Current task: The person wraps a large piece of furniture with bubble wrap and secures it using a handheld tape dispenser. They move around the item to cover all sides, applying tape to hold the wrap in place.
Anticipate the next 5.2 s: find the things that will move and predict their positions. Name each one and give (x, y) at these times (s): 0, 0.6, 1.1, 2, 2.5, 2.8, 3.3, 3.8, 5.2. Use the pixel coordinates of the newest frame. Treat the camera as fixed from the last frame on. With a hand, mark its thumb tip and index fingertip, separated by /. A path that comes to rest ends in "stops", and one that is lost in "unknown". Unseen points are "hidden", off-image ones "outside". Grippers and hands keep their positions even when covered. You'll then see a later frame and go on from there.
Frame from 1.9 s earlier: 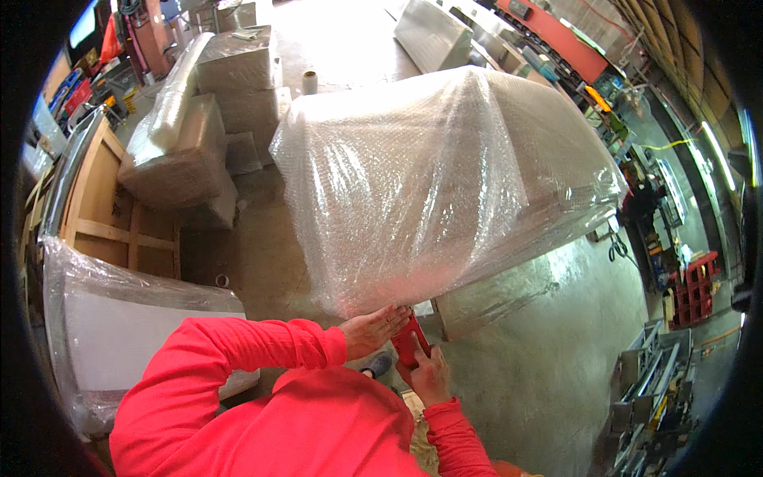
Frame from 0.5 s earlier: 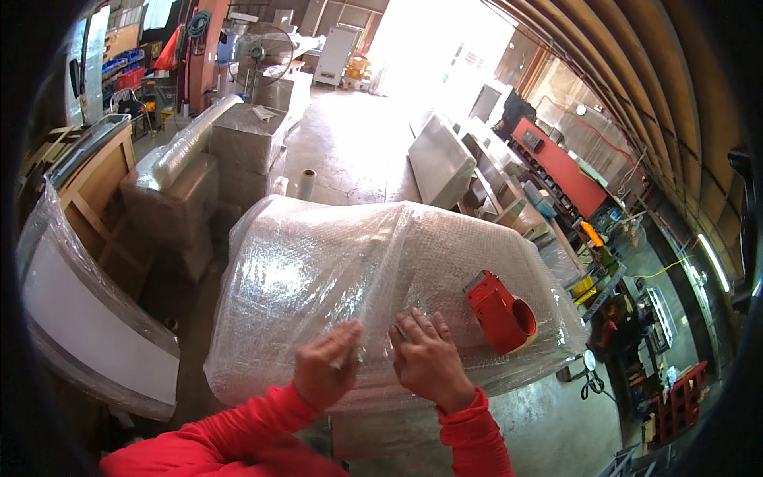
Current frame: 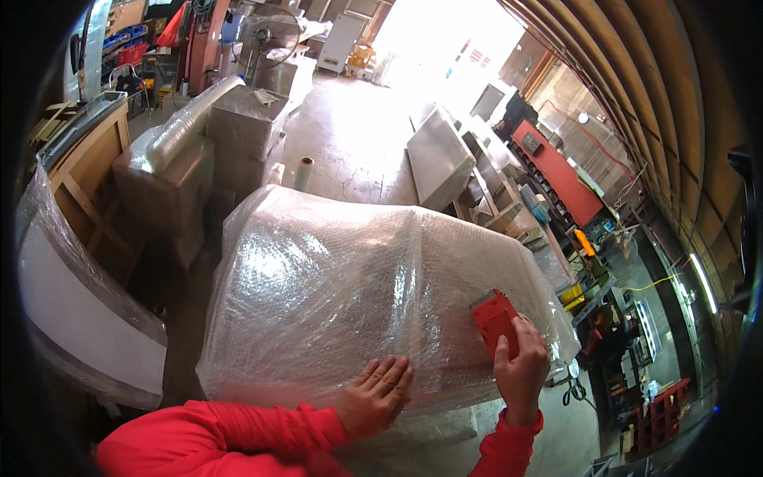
red handheld tape dispenser with tape roll: (498, 324) (553, 355) (379, 375) (452, 446) (439, 466) (423, 466) (422, 450) (380, 459) (440, 448)
left hand: (404, 400)/(410, 371) (375, 415)/(407, 382) (343, 317)/(363, 334) (390, 404)/(411, 394) (406, 449)/(395, 440) (387, 431)/(396, 434) (388, 444)/(397, 438) (363, 424)/(371, 422) (388, 428)/(426, 420)
right hand: (503, 343)/(510, 321) (565, 380)/(578, 352) (384, 429)/(388, 361) (457, 459)/(482, 440) (453, 459)/(458, 454) (469, 463)/(458, 460) outside/(453, 461) outside/(396, 460) (432, 475)/(448, 439)

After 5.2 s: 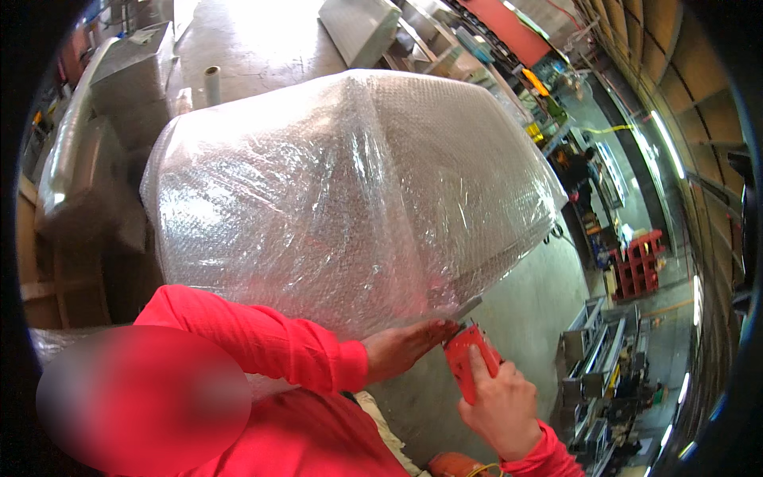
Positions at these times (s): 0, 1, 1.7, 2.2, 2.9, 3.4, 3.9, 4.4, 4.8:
red handheld tape dispenser with tape roll: (472, 361) (320, 443) (174, 310) (182, 229) (120, 172) (125, 142) (151, 202) (181, 214) (191, 229)
left hand: (410, 350)/(447, 330) (221, 320)/(207, 289) (152, 175)/(167, 189) (198, 206)/(203, 223) (153, 136)/(154, 140) (141, 124)/(139, 132) (180, 154)/(178, 154) (188, 155)/(184, 159) (195, 198)/(208, 209)
right hand: (472, 392)/(478, 349) (307, 451)/(335, 435) (160, 339)/(204, 326) (158, 240)/(206, 234) (102, 164)/(120, 190) (112, 146)/(120, 143) (137, 206)/(148, 203) (171, 214)/(181, 210) (177, 232)/(189, 230)

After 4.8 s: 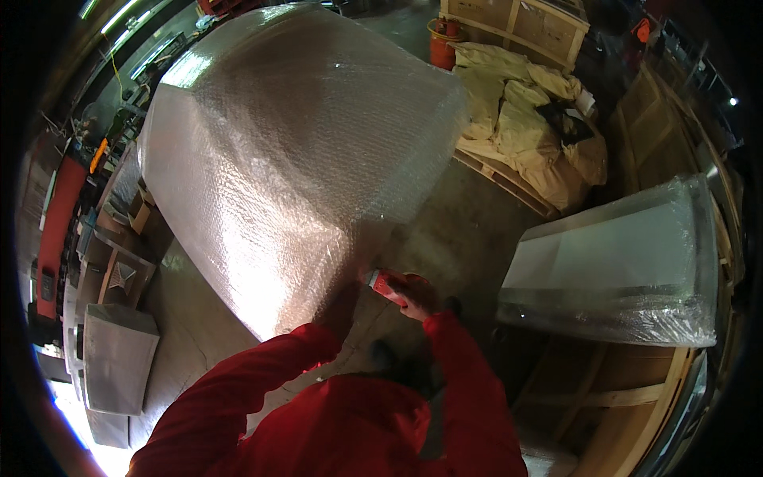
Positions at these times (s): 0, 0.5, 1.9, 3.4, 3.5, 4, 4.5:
red handheld tape dispenser with tape roll: (386, 285) (417, 298) (459, 292) (400, 252) (399, 252) (416, 253) (412, 249)
left hand: (356, 299)/(355, 284) (379, 294)/(375, 274) (428, 197)/(432, 169) (359, 246)/(359, 245) (360, 244)/(359, 243) (394, 243)/(388, 237) (403, 259)/(394, 246)
right hand: (403, 304)/(387, 279) (393, 297)/(386, 279) (448, 311)/(461, 288) (415, 273)/(401, 243) (413, 273)/(400, 243) (426, 272)/(417, 243) (420, 271)/(409, 241)

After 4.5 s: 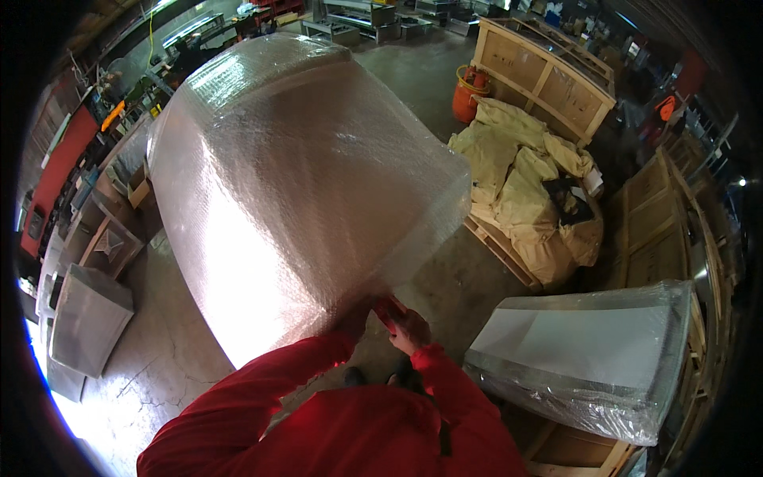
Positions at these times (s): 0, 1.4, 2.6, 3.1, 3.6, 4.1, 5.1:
red handheld tape dispenser with tape roll: (389, 312) (457, 312) (459, 244) (450, 294) (444, 342) (404, 304) (402, 332)
left hand: (379, 319)/(373, 303) (435, 286)/(432, 294) (435, 237)/(445, 224) (428, 254)/(438, 230) (428, 319)/(422, 331) (385, 263)/(398, 245) (379, 310)/(370, 299)
right hand: (392, 333)/(387, 306) (464, 334)/(472, 300) (461, 268)/(459, 238) (451, 310)/(454, 286) (452, 365)/(456, 330) (408, 326)/(407, 291) (405, 345)/(405, 324)

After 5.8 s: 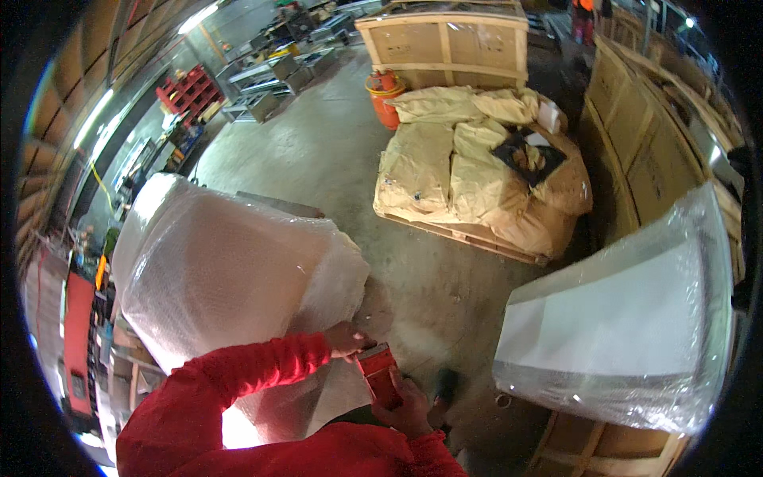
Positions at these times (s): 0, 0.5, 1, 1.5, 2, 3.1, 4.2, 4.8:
red handheld tape dispenser with tape roll: (381, 376) (336, 343) (342, 359) (323, 422) (319, 464) (365, 444) (350, 377) (347, 357)
left hand: (374, 341)/(366, 352) (310, 233)/(308, 228) (344, 274)/(350, 259) (311, 377)/(321, 363) (303, 444)/(304, 427) (326, 472)/(319, 467) (374, 279)/(371, 275) (345, 301)/(358, 289)
right hand: (374, 402)/(394, 366) (340, 349)/(341, 329) (342, 371)/(345, 348) (327, 433)/(325, 411) (321, 472)/(315, 452) (358, 460)/(368, 440) (352, 386)/(357, 365) (353, 361)/(350, 347)

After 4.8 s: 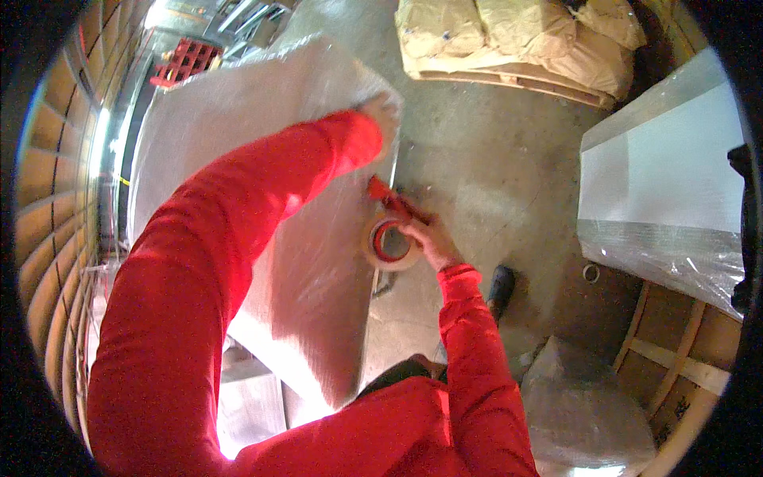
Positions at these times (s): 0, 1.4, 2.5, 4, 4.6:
red handheld tape dispenser with tape roll: (391, 222) (379, 422) (562, 368) outside (295, 38)
left hand: (374, 154)/(387, 137) (350, 398)/(354, 388) (414, 177)/(389, 161) (419, 89)/(424, 100) (336, 59)/(344, 64)
right hand: (399, 225)/(393, 209) (372, 434)/(364, 420) (551, 390)/(571, 354) outside (307, 31)/(289, 39)

